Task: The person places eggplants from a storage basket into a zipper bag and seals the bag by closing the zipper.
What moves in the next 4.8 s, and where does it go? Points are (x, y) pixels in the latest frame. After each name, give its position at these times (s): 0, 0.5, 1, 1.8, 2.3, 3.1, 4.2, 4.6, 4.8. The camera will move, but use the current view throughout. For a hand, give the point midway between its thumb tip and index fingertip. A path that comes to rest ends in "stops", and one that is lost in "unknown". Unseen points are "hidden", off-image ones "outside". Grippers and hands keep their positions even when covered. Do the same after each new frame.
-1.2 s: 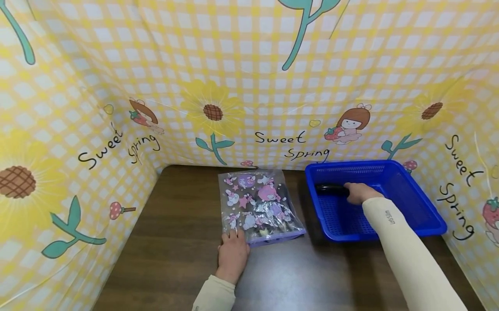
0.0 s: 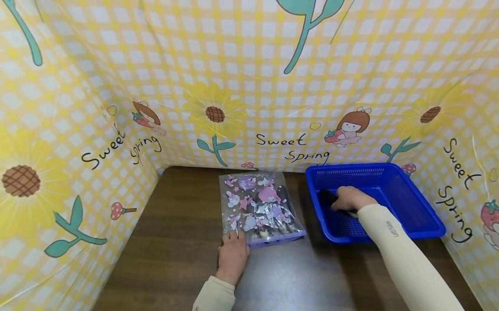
dark purple eggplant: (337, 205) (336, 202) (287, 246) (256, 248) (252, 243) (254, 243) (244, 221) hidden hidden
right hand: (326, 206) (323, 206) (278, 249) (251, 252) (249, 249) (255, 257) (245, 239) (256, 255) (258, 264)

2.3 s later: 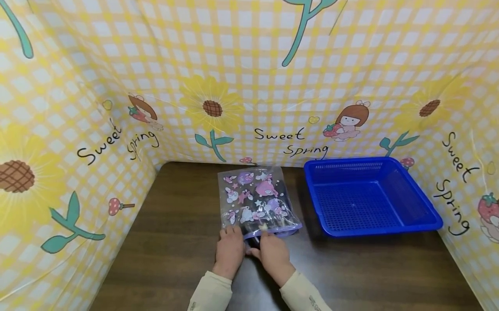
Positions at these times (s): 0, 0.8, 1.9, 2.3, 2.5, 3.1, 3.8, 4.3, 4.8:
dark purple eggplant: (251, 238) (252, 238) (243, 216) hidden hidden hidden hidden hidden hidden
left hand: (231, 236) (232, 236) (228, 233) (229, 237) (229, 241) (212, 236) (227, 250) (228, 253) (231, 249)
right hand: (248, 244) (254, 252) (244, 234) (254, 250) (257, 259) (239, 261) (226, 251) (234, 250) (243, 245)

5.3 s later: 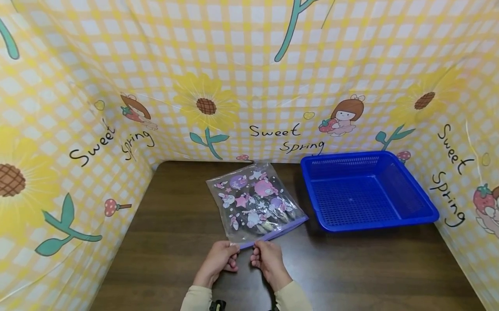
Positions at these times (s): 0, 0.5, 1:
left hand: (231, 248) (224, 246) (217, 247)
right hand: (247, 243) (273, 232) (286, 230)

